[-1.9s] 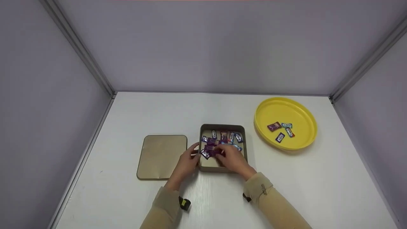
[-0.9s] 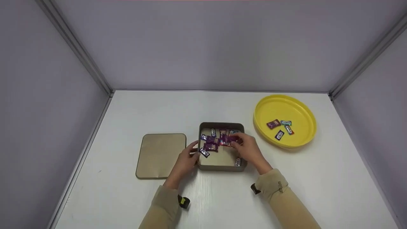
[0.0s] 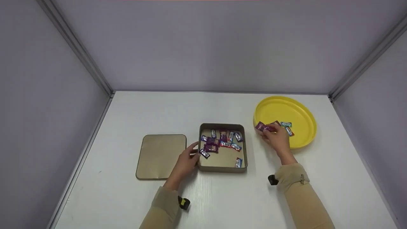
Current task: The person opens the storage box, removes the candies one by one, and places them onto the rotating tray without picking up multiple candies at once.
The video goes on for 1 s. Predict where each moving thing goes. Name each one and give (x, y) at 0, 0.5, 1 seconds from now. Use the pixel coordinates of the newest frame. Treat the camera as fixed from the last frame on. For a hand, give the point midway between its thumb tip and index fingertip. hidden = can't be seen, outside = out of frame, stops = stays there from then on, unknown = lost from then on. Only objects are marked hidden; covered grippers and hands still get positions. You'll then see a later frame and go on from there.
purple candy packet: (261, 127) (278, 125) (268, 113)
right hand: (264, 128) (278, 124) (272, 125)

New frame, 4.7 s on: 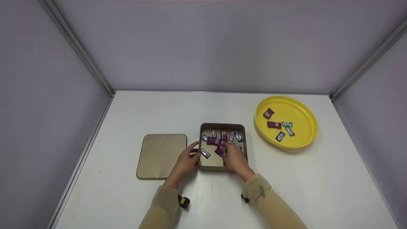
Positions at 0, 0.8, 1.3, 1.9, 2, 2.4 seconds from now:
purple candy packet: (220, 151) (219, 150) (218, 147) (227, 138) (231, 136) (244, 133)
right hand: (223, 150) (221, 150) (219, 148) (229, 140) (232, 139) (246, 135)

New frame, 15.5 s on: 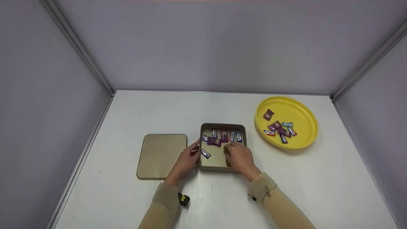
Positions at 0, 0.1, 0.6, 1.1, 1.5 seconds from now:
light blue wrapped candy: hidden hidden (226, 149) (235, 140) (248, 136)
right hand: (224, 150) (224, 150) (225, 148) (236, 139) (249, 135)

